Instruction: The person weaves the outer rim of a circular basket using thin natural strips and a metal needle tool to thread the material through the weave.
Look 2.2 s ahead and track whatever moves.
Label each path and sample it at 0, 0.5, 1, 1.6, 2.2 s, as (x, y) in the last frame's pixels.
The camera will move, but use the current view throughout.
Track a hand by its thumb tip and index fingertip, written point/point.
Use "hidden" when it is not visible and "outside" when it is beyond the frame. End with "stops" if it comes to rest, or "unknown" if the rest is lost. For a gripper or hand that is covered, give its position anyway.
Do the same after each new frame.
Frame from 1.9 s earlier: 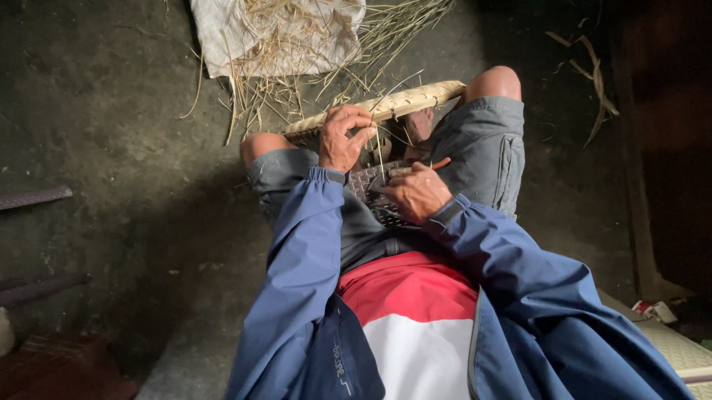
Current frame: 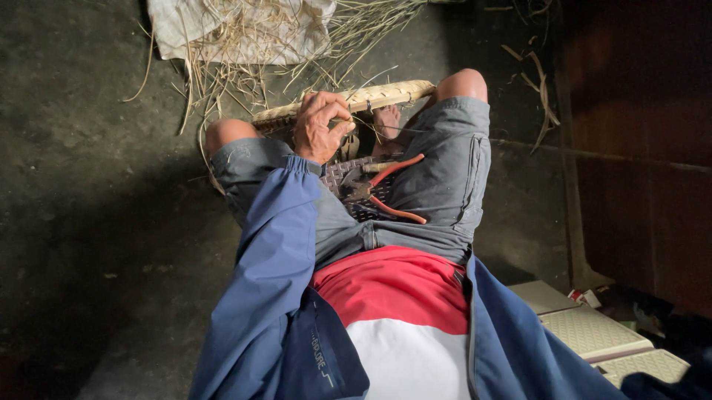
round woven basket: (347, 102) (348, 102) (340, 109) (332, 120) (336, 119)
long thin natural weaving strip: (523, 144) (552, 187) (474, 286) (467, 209) (451, 208)
left hand: (353, 122)/(346, 121) (356, 122)/(349, 123) (352, 129)/(345, 128) (344, 138)/(341, 137) (344, 138)/(343, 137)

